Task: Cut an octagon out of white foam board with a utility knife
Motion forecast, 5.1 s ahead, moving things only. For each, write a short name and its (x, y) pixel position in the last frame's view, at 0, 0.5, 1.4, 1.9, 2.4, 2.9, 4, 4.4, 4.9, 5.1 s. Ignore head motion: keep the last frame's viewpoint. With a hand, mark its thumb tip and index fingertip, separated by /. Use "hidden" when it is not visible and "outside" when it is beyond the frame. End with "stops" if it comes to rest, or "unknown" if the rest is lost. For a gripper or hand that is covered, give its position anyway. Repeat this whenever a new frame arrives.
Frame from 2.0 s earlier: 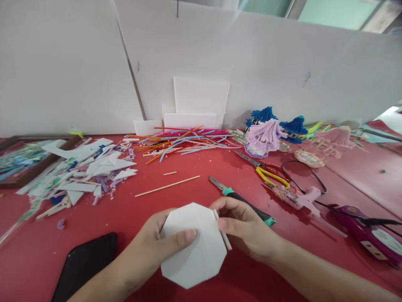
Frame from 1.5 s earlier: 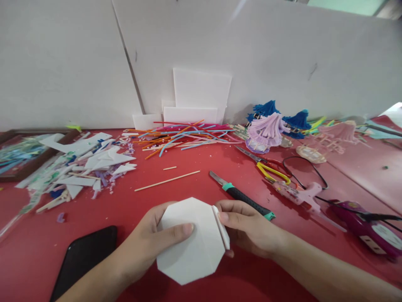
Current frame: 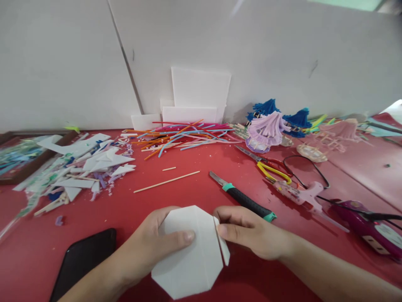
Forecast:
white foam board octagon: (187, 252) (186, 254) (186, 259) (187, 263) (185, 252) (188, 247) (186, 250) (186, 249) (185, 249) (186, 255)
green and black utility knife: (243, 198) (243, 198) (243, 198) (243, 196) (242, 195) (242, 194) (236, 247) (236, 252) (264, 284) (265, 251)
long white foam strip: (222, 242) (225, 248) (229, 257) (208, 183) (166, 172) (135, 163) stops
left hand: (199, 232)/(200, 225) (198, 238)/(198, 226) (197, 241)/(197, 232) (200, 245)/(198, 220) (184, 228)/(189, 217) (201, 253)/(202, 232) (191, 265)/(201, 237) (192, 265)/(201, 236) (199, 265)/(199, 235) (215, 288)/(190, 227)
right hand: (217, 227)/(220, 238) (220, 234)/(217, 243) (221, 234)/(219, 242) (206, 174)/(211, 184) unknown

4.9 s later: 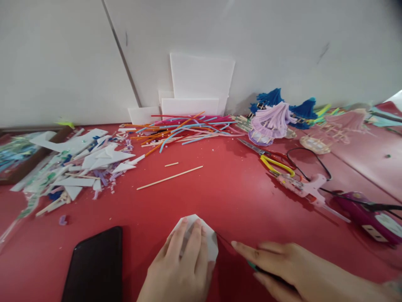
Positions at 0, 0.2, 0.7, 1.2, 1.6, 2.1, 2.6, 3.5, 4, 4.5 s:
white foam board octagon: (192, 245) (194, 250) (198, 238) (201, 239) (197, 240) (194, 243) stops
green and black utility knife: (271, 276) (272, 245) (248, 194) (248, 194) (248, 194) (242, 205) (244, 237) (270, 259) (247, 247) (245, 253)
left hand: (207, 259)/(206, 231) (223, 280)/(197, 224) (195, 245)/(194, 239) (194, 251)/(200, 246) (196, 248)/(202, 218) (216, 267)/(199, 222) (208, 261)/(202, 222) (200, 253)/(201, 224) (200, 256)/(202, 227) (203, 256)/(203, 225)
right hand: (261, 277)/(226, 248) (254, 239)/(232, 215) (219, 204)/(212, 209) (221, 222)/(222, 233) (241, 187)/(248, 197) (237, 206)/(221, 192) (239, 240)/(206, 219) (255, 249)/(225, 227) (233, 241)/(206, 217) (234, 245)/(203, 223)

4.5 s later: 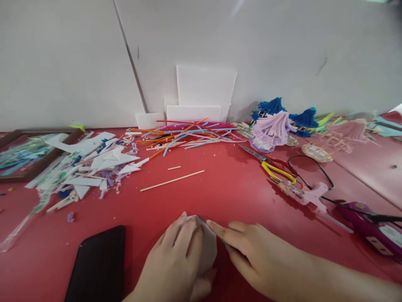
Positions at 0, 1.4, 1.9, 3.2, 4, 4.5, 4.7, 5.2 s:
green and black utility knife: (242, 254) (248, 207) (248, 207) (253, 241) (236, 235) (233, 240) (229, 234) (230, 236)
left hand: (202, 259)/(202, 227) (195, 248)/(201, 229) (193, 264)/(212, 229) (205, 268)/(212, 237) (204, 266)/(205, 233) (207, 272)/(205, 232) (195, 254)/(204, 232) (214, 278)/(203, 233)

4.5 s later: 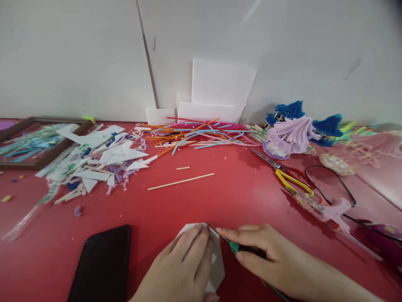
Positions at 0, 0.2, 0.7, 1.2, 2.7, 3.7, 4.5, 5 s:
green and black utility knife: (259, 265) (254, 256) (257, 261) (257, 273) (283, 301) (262, 216) hidden hidden
small white foam sliver: hidden hidden hidden hidden hidden (214, 227) (194, 179) hidden
left hand: (215, 286)/(213, 241) (202, 264)/(212, 240) (222, 293)/(211, 241) (221, 291)/(212, 240) (217, 285)/(216, 238) (218, 292)/(210, 233) (223, 289)/(216, 234) outside/(202, 230)
right hand: (241, 253)/(211, 227) (240, 253)/(211, 226) (237, 252)/(209, 227) (233, 251)/(207, 230) (252, 275)/(225, 243) (238, 203)/(231, 197) (192, 187)/(193, 190) (136, 159)/(130, 145)

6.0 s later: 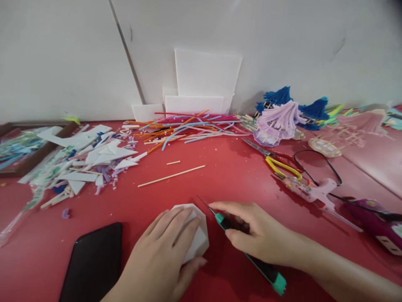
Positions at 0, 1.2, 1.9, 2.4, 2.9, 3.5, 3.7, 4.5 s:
green and black utility knife: (244, 244) (242, 245) (256, 260) (266, 263) (252, 243) (246, 241) stops
left hand: (195, 251)/(203, 219) (192, 247)/(204, 216) (195, 249)/(204, 215) (200, 251)/(202, 215) (190, 234)/(178, 212) (202, 249)/(201, 214) stops
right hand: (229, 234)/(208, 209) (230, 235)/(201, 211) (244, 257)/(212, 226) (256, 263)/(220, 232) (232, 223)/(215, 201) (230, 232)/(206, 210) (231, 233)/(207, 210) (227, 230)/(201, 213)

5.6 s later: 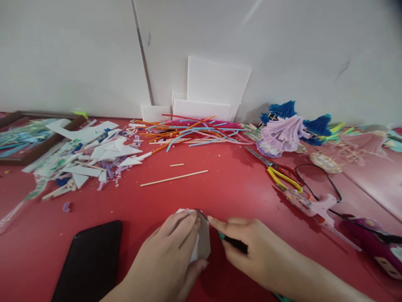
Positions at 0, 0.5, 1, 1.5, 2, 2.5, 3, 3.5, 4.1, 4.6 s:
white foam board octagon: (190, 238) (189, 238) (189, 242) (198, 248) (199, 251) (203, 261) (188, 250) (187, 241) (189, 226) (189, 218)
green and black utility knife: (242, 250) (256, 268) (257, 215) (242, 197) (242, 197) (242, 197) (242, 197) (246, 203) (249, 208) (253, 224)
small white foam sliver: hidden hidden hidden (214, 221) (220, 227) (232, 216) (217, 192) hidden hidden hidden
left hand: (197, 254)/(203, 220) (199, 254)/(205, 219) (205, 278)/(196, 209) (191, 257)/(205, 242) (188, 264)/(206, 240) (189, 273)/(211, 253) (187, 234)/(190, 201) (190, 225)/(186, 209) (184, 213)/(176, 198) (180, 207)/(170, 201)
right hand: (228, 243)/(203, 220) (243, 264)/(214, 231) (247, 208)/(234, 190) (205, 225)/(212, 229) (218, 228)/(216, 230) (227, 215)/(228, 217) (217, 192)/(217, 193) (136, 148)/(136, 149) (237, 205)/(234, 186) (239, 210)/(229, 199)

